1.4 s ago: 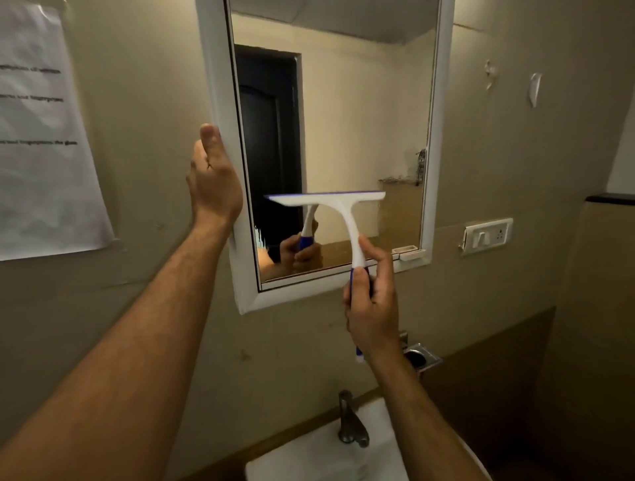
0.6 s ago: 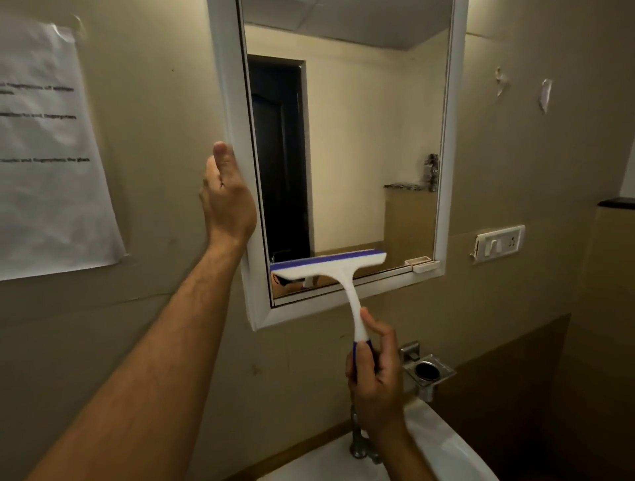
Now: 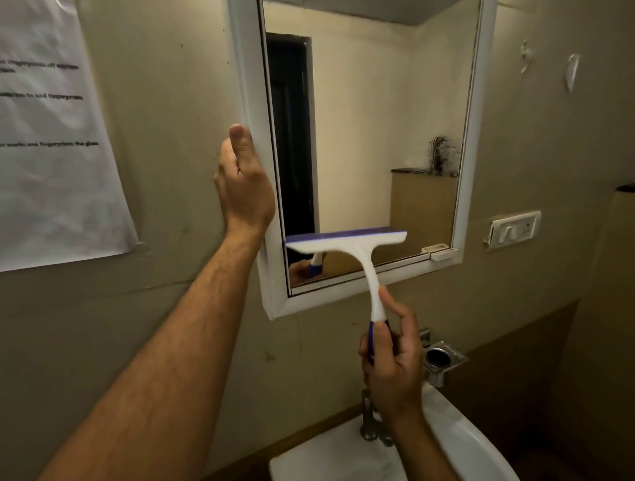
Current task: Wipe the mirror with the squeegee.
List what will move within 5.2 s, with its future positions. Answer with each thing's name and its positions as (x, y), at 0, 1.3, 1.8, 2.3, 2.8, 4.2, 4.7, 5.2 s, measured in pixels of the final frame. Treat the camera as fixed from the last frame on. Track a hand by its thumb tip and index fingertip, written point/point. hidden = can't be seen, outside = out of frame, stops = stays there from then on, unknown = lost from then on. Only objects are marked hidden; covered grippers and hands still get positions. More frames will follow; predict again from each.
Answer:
white and blue squeegee: (374, 288) (375, 284) (379, 286) (378, 268) (408, 187) (446, 79) (460, 49) (460, 45)
left hand: (237, 133)/(241, 128) (235, 131)/(236, 126) (238, 133)/(240, 129) (235, 132)/(240, 128) (232, 125)/(242, 126) outside/(242, 1) outside/(256, 10) outside
right hand: (377, 317)/(376, 288) (377, 318)/(375, 292) (381, 323)/(379, 296) (380, 304)/(378, 278) (410, 211)/(410, 183) (456, 103)/(456, 68) (467, 75)/(469, 35) (467, 71)/(469, 31)

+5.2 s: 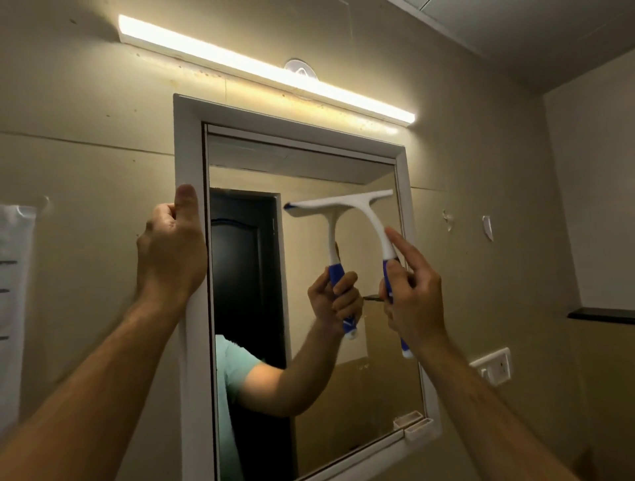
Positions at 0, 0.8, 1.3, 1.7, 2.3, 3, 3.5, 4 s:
white and blue squeegee: (383, 237) (390, 203) (389, 219) (396, 269) (393, 253) (391, 264) (393, 266) (406, 300)
left hand: (152, 173)/(172, 214) (182, 182)/(193, 210) (184, 184)/(196, 216) (183, 182)/(195, 214) (181, 184)/(196, 216) (183, 183)/(194, 215) (181, 185)/(194, 214) (177, 186)/(188, 214)
right hand: (393, 256)/(388, 227) (399, 217)/(397, 190) (399, 238)/(394, 209) (410, 287)/(399, 258) (408, 268)/(396, 243) (407, 289)/(385, 285) (406, 290)/(385, 333) (424, 328)/(408, 377)

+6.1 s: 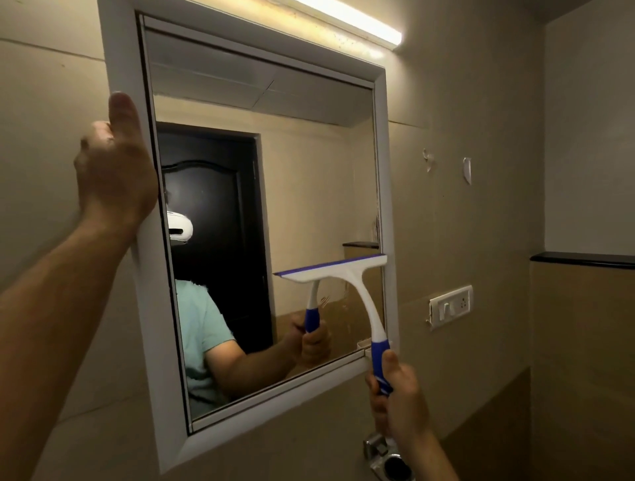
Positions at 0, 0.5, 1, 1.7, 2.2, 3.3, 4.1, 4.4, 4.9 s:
white and blue squeegee: (372, 312) (363, 144) (350, 123) (367, 162) (364, 148) (268, 124) (275, 119) (262, 121) (257, 124)
right hand: (387, 349)/(370, 383) (377, 171)/(358, 206) (370, 144)/(340, 183) (387, 180)/(364, 221) (381, 165)/(356, 207) (273, 158)/(243, 201) (294, 155)/(260, 187) (274, 158)/(245, 192) (270, 153)/(252, 119)

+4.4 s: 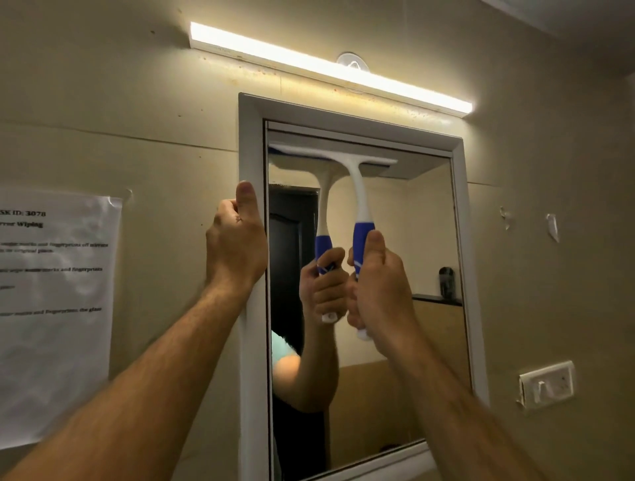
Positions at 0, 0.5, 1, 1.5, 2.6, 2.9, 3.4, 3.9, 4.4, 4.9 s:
white and blue squeegee: (362, 200) (361, 204) (371, 260) (373, 321) (379, 370) (383, 460) (384, 480) (382, 474) outside (444, 407)
left hand: (242, 180)/(254, 206) (241, 180)/(249, 198) (241, 179)/(255, 210) (232, 238)/(253, 243) (225, 284)/(232, 279) (221, 294)/(231, 282) (222, 293)/(229, 280) (220, 289)/(237, 286) (224, 289)/(235, 285) (230, 289)/(239, 283)
right hand: (370, 231)/(344, 262) (371, 229)/(356, 200) (386, 288)/(378, 274) (389, 371)/(380, 349) (389, 433)/(389, 382) outside outside outside outside (448, 427)/(434, 456)

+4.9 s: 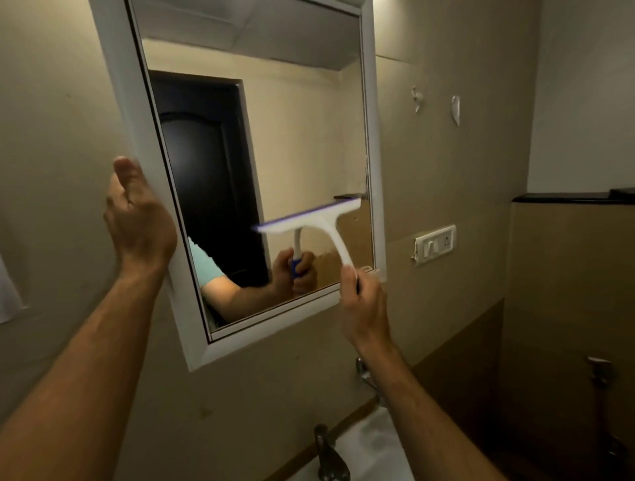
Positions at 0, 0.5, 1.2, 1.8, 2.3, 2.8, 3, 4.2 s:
white and blue squeegee: (343, 252) (362, 198) (365, 145) (353, 53) (348, 65) (356, 125) (360, 187) (355, 213)
left hand: (121, 162)/(136, 163) (326, 208)/(332, 229) (311, 169)/(324, 178) (301, 111)/(317, 116) (301, 113)/(313, 124) (309, 155)/(318, 170) (270, 191)/(300, 209) (43, 22)/(72, 68)
right hand: (345, 265)/(336, 286) (364, 206)/(356, 233) (368, 155)/(359, 171) (362, 63)/(346, 87) (355, 76)/(340, 103) (362, 136)/(350, 161) (365, 201)/(355, 223) (359, 225)/(347, 243)

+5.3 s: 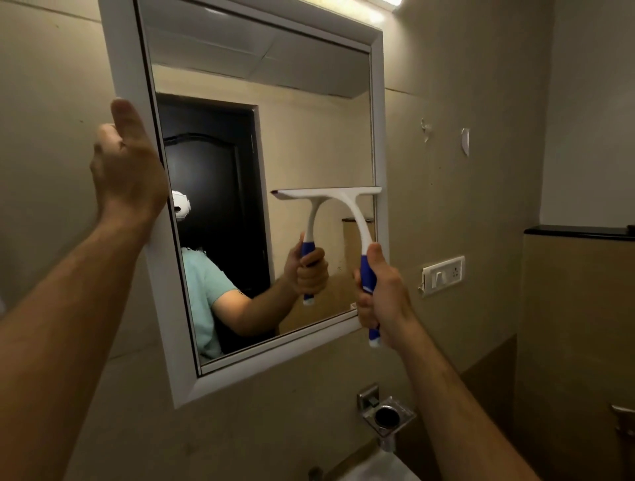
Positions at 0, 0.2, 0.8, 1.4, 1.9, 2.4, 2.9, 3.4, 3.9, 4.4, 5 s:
white and blue squeegee: (363, 229) (367, 271) (369, 305) (375, 314) (371, 333) (370, 336) (360, 344) (371, 334) (372, 326) (371, 335) (374, 348)
left hand: (181, 157)/(138, 169) (274, 239)/(293, 267) (128, 200)/(167, 234) (133, 207)/(161, 244) (132, 209)/(165, 237) (136, 209)/(161, 238) (138, 209)/(162, 243) (137, 209)/(162, 240) (138, 210)/(161, 243) (138, 211)/(162, 241) (141, 215)/(162, 245)
right hand: (373, 246)/(355, 281) (377, 285)/(361, 321) (382, 319)/(363, 351) (387, 323)/(369, 350) (381, 345)/(364, 370) (380, 352)/(365, 377) (368, 360)/(355, 387) (380, 346)/(365, 373) (381, 339)/(366, 365) (381, 348)/(366, 374) (386, 362)/(366, 391)

